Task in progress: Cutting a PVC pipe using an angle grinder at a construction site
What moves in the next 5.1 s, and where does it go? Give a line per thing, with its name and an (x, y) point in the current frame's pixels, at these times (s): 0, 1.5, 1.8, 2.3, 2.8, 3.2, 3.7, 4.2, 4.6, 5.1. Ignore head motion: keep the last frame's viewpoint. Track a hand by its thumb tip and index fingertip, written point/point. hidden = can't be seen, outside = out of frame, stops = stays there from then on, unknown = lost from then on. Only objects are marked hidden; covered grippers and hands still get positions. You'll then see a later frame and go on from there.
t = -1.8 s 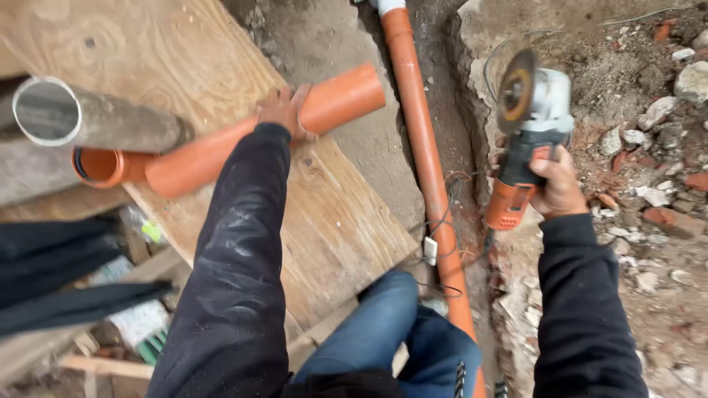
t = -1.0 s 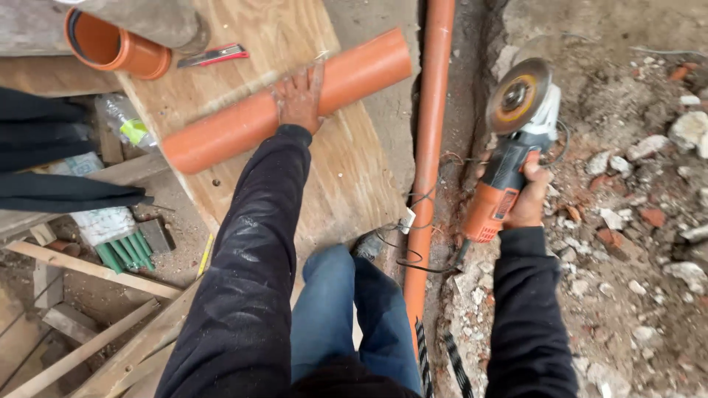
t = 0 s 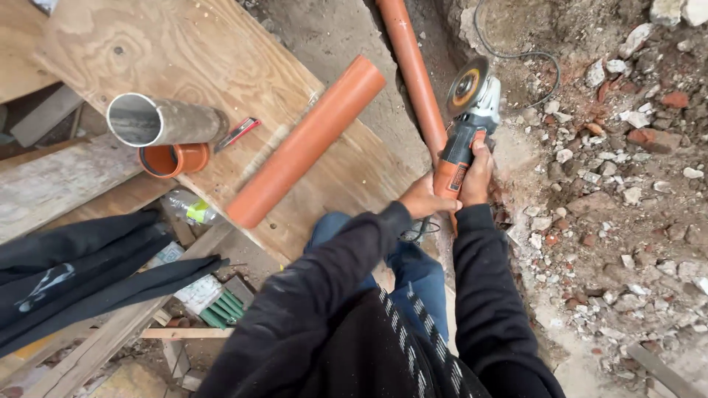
short orange PVC pipe: (306, 142) (272, 110) (268, 107) (267, 102) (268, 102) (268, 99) (270, 97) (272, 107) stops
corded angle grinder: (465, 133) (402, 48) (395, 41) (391, 42) (400, 43) (389, 33) (396, 40) (400, 32) (385, 23) (398, 53)
left hand: (472, 208)/(463, 176) (309, 125)/(288, 76) (307, 126)/(286, 74) (305, 124)/(283, 72) (303, 126)/(282, 73) (302, 126)/(280, 70) (301, 124)/(279, 72) (324, 114)/(298, 61) stops
right hand: (480, 143)/(471, 144) (391, 61)/(415, 42) (386, 62)/(409, 37) (383, 61)/(404, 35) (393, 65)/(414, 39) (383, 56)/(404, 27) (388, 60)/(411, 34) (393, 53)/(414, 24) (380, 49)/(401, 15) (390, 71)/(414, 48)

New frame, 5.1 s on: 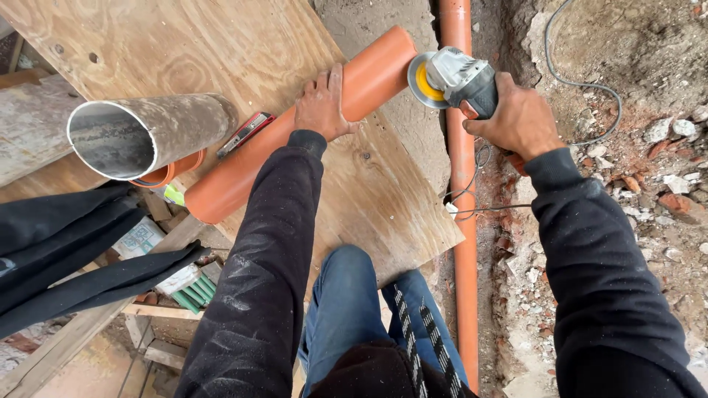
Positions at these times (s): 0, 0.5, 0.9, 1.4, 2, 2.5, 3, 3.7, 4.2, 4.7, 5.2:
corded angle grinder: (478, 95) (472, 53) (481, 97) (463, 74) (460, 64) (467, 110) (456, 59) (481, 111) (445, 46) (471, 96) (454, 69)
left hand: (359, 128)/(336, 64) (359, 126)/(334, 62) (352, 124)/(330, 63) (352, 121)/(328, 65) (350, 122)/(325, 63) (349, 122)/(325, 63) (349, 122)/(325, 68) (341, 126)/(320, 66) (347, 133)/(327, 68) stops
right hand: (462, 117)/(499, 94) (458, 86)/(493, 45) (468, 124)/(499, 88) (451, 102)/(482, 67) (450, 94)/(480, 62) (453, 130)/(481, 102) (444, 88)/(477, 51) (468, 141)/(499, 112) (442, 83)/(460, 34) (462, 120)/(490, 100) (447, 98)/(474, 66)

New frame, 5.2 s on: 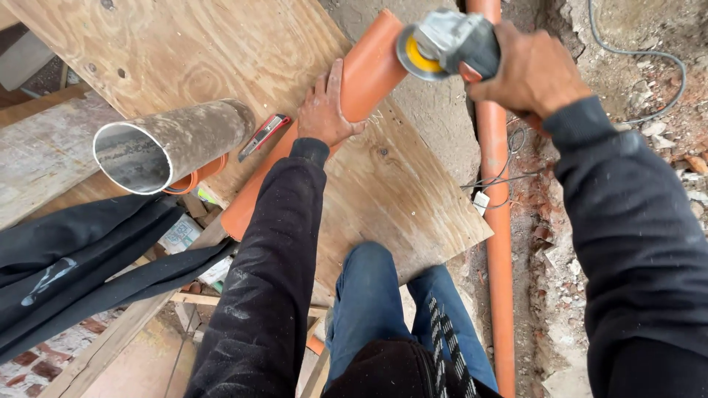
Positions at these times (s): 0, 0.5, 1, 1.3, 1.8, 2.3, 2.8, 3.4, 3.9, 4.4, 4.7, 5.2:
short orange PVC pipe: (319, 126) (320, 127) (321, 125) (317, 126) (320, 125) (318, 123) (323, 147) stops
corded angle grinder: (476, 53) (473, 38) (489, 91) (473, 43) (483, 100) (466, 42) (505, 129) (459, 42) (493, 112) (467, 54) (493, 109) (463, 56)
left hand: (365, 126)/(337, 60) (364, 127)/(337, 63) (362, 125)/(336, 61) (361, 126)/(335, 60) (361, 125)/(335, 61) (362, 122)/(335, 60) (362, 146)/(344, 80) (376, 140)/(351, 76) stops
right hand: (469, 87)/(500, 47) (466, 73)/(499, 35) (480, 116)/(507, 75) (463, 70)/(495, 36) (473, 124)/(500, 86) (459, 75)/(490, 25) (492, 152)/(527, 121) (453, 79)/(484, 32) (484, 147)/(513, 102) (456, 84)/(489, 34) (481, 138)/(510, 90) (457, 88)/(493, 41)

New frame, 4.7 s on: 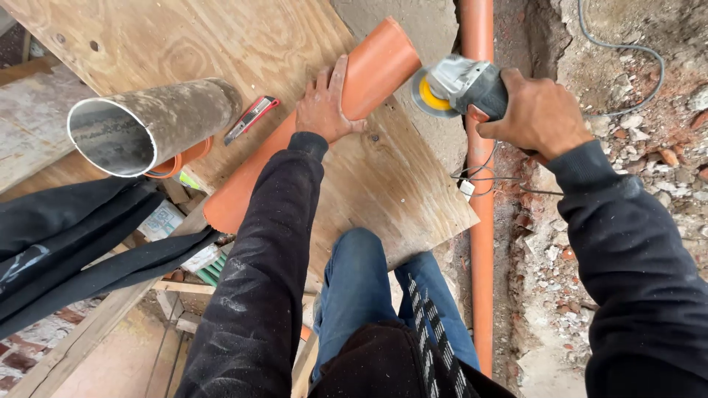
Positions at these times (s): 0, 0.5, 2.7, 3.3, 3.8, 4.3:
corded angle grinder: (487, 95) (460, 40) (465, 35) (467, 46) (477, 100) (479, 102)
left hand: (365, 124)/(341, 56) (365, 124)/(341, 56) (357, 118)/(336, 49) stops
right hand: (475, 124)/(504, 76) (453, 72)/(490, 25) (459, 74)/(491, 28) (463, 76)/(497, 31) (473, 133)/(496, 86) unknown

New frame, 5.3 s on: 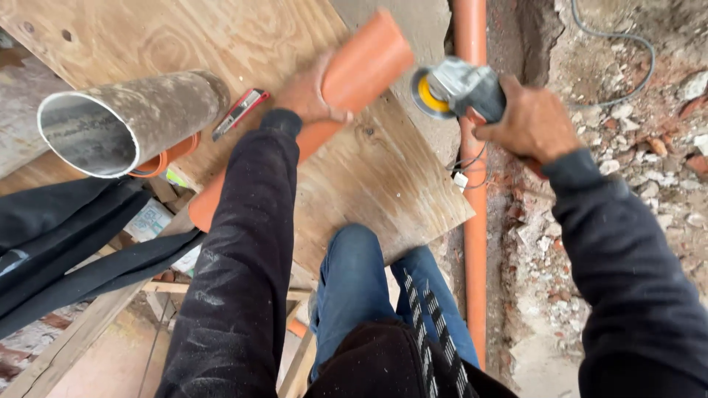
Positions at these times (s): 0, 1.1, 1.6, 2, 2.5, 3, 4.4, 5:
corded angle grinder: (482, 97) (492, 72) (482, 69) (460, 23) (494, 86) (465, 52) (465, 47) (458, 44)
left hand: (349, 118)/(334, 47) (363, 129)/(339, 64) (361, 129)/(337, 63) (365, 127)/(337, 62) (361, 128)/(335, 63) stops
right hand: (476, 131)/(504, 89) (479, 107)/(515, 66) (473, 105)/(501, 52) (457, 69)/(482, 13) (485, 120)/(515, 64) (454, 84)/(498, 40) (459, 86)/(490, 25) (461, 83)/(490, 29)

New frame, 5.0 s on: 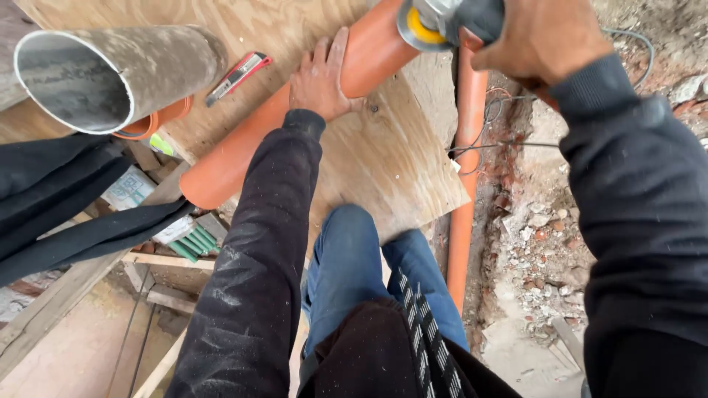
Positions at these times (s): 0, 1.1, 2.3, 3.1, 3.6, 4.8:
short orange PVC pipe: (303, 99) (313, 119) (314, 122) (315, 124) (315, 115) (318, 116)
corded angle grinder: (478, 20) (487, 22) (494, 11) (479, 16) (516, 74) (488, 30)
left hand: (363, 100)/(344, 22) (367, 126)/(353, 60) (362, 129)/(352, 69) (360, 130)/(349, 69) stops
right hand: (477, 62)/(512, 6) (482, 70)/(514, 20) (488, 56)/(518, 22) (481, 55)/(503, 36) (501, 108)/(533, 60) (495, 74)/(521, 63)

